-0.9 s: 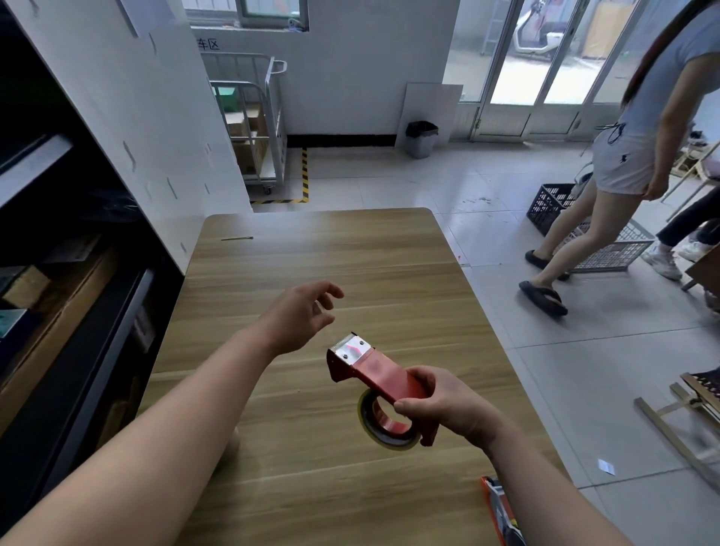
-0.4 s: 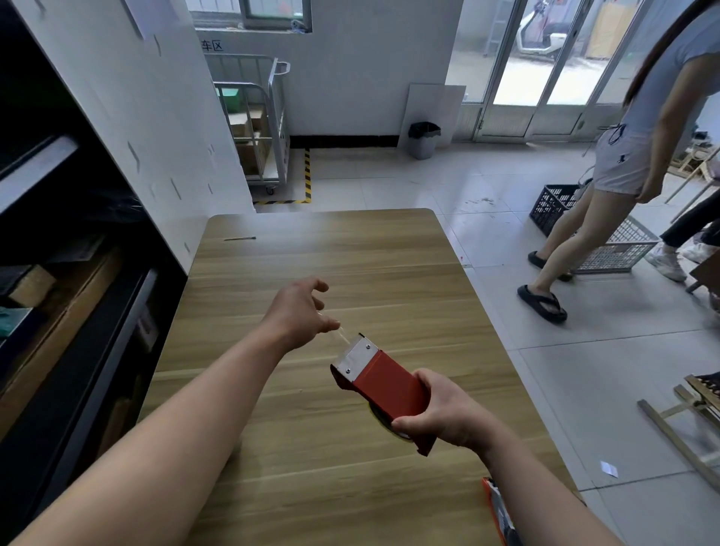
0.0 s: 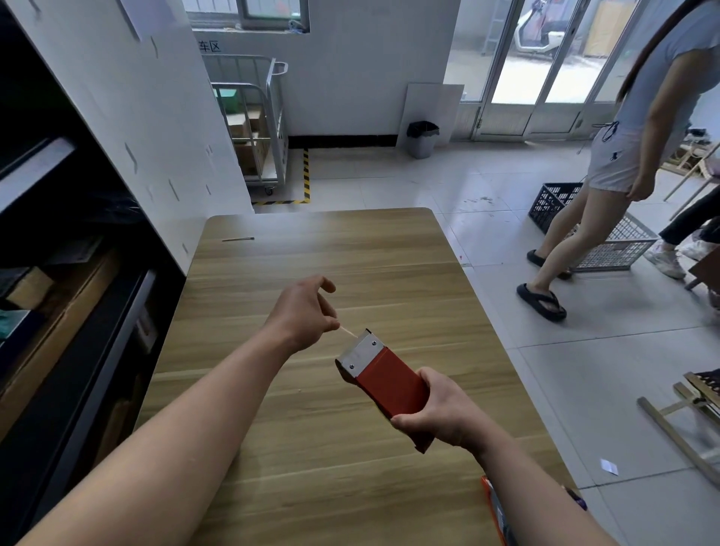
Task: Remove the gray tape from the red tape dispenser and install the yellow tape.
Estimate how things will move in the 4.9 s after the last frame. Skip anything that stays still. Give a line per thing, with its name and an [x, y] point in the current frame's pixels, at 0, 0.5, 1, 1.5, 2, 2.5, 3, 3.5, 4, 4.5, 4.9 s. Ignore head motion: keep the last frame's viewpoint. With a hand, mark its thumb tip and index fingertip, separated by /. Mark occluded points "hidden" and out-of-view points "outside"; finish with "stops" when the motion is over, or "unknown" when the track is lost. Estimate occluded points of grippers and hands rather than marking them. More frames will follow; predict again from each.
red tape dispenser with yellow tape: [386, 384] [384, 389] [386, 387] [397, 395] [400, 380] [403, 363] [406, 353] [410, 343] [408, 345] [405, 342] [403, 339]
left hand: [337, 324]/[335, 293] [349, 305]/[345, 275] [345, 299]/[335, 272] [341, 255]/[334, 231] [379, 307]/[371, 287] [403, 384]/[396, 362] [406, 367]/[407, 378] [407, 381]/[407, 364] [393, 390]/[406, 376] [414, 385]/[400, 379] [411, 388]/[386, 383]
right hand: [392, 423]/[406, 394] [384, 436]/[393, 415] [376, 428]/[392, 395] [384, 426]/[404, 406] [385, 399]/[408, 385] [429, 361]/[390, 367] [434, 359]/[394, 355] [430, 351]/[392, 345] [431, 352]/[391, 350] [428, 355]/[393, 350] [429, 355]/[398, 347]

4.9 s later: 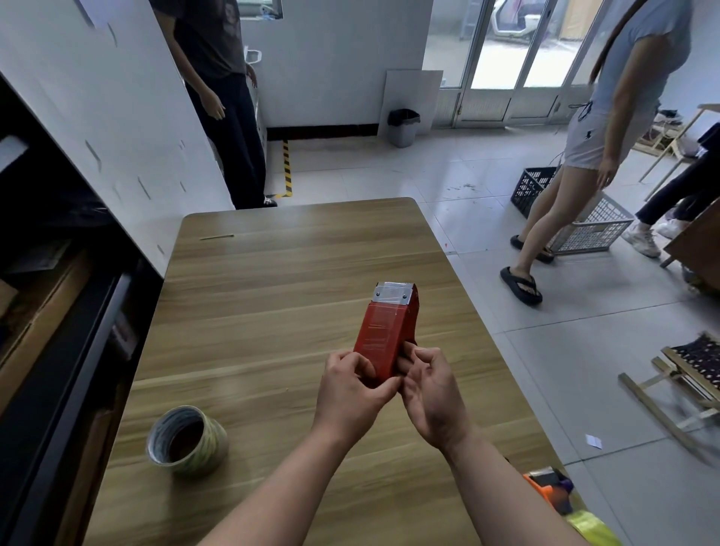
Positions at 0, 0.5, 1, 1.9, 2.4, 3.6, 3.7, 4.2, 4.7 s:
red tape dispenser with yellow tape: [387, 333] [373, 347] [382, 372] [449, 476] outside outside outside stops
left hand: [397, 383]/[372, 379] [375, 383]/[347, 387] [384, 405]/[374, 403] [457, 506]/[458, 507] outside outside outside outside outside
right hand: [414, 348]/[383, 342] [404, 352]/[388, 356] [395, 379]/[402, 391] [475, 466]/[472, 482] [521, 529]/[511, 538] [464, 545]/outside outside outside outside

